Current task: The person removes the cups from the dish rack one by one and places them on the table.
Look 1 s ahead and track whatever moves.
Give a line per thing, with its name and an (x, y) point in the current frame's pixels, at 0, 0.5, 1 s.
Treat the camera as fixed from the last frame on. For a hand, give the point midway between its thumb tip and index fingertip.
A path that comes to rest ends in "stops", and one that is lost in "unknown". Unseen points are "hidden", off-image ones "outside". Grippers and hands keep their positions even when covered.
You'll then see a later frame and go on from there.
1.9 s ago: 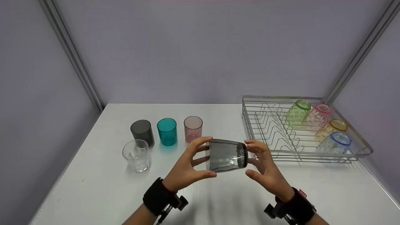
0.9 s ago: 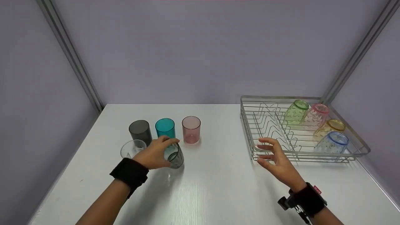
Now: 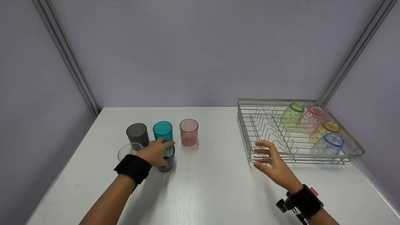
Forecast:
left hand: (169, 153) (170, 148) (186, 158)

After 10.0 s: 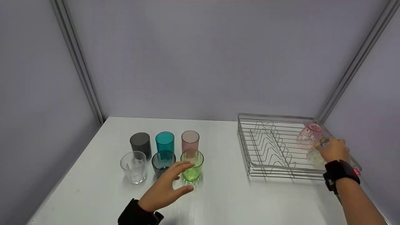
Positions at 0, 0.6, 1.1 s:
blue translucent cup: (320, 152) (302, 138) (277, 147)
left hand: (193, 175) (195, 170) (203, 165)
right hand: (319, 143) (306, 130) (292, 143)

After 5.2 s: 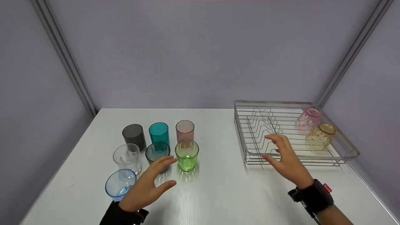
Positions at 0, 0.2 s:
right hand: (263, 146) (273, 131)

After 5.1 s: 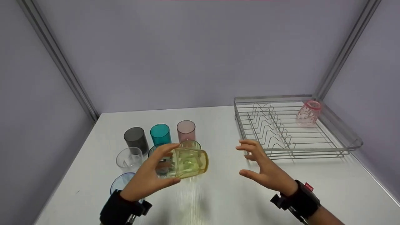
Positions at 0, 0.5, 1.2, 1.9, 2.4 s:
yellow translucent cup: (188, 162) (166, 183) (164, 185) stops
left hand: (179, 162) (168, 181) (169, 183) (169, 178) (191, 178)
right hand: (237, 161) (248, 162) (250, 166) (248, 168) (246, 171)

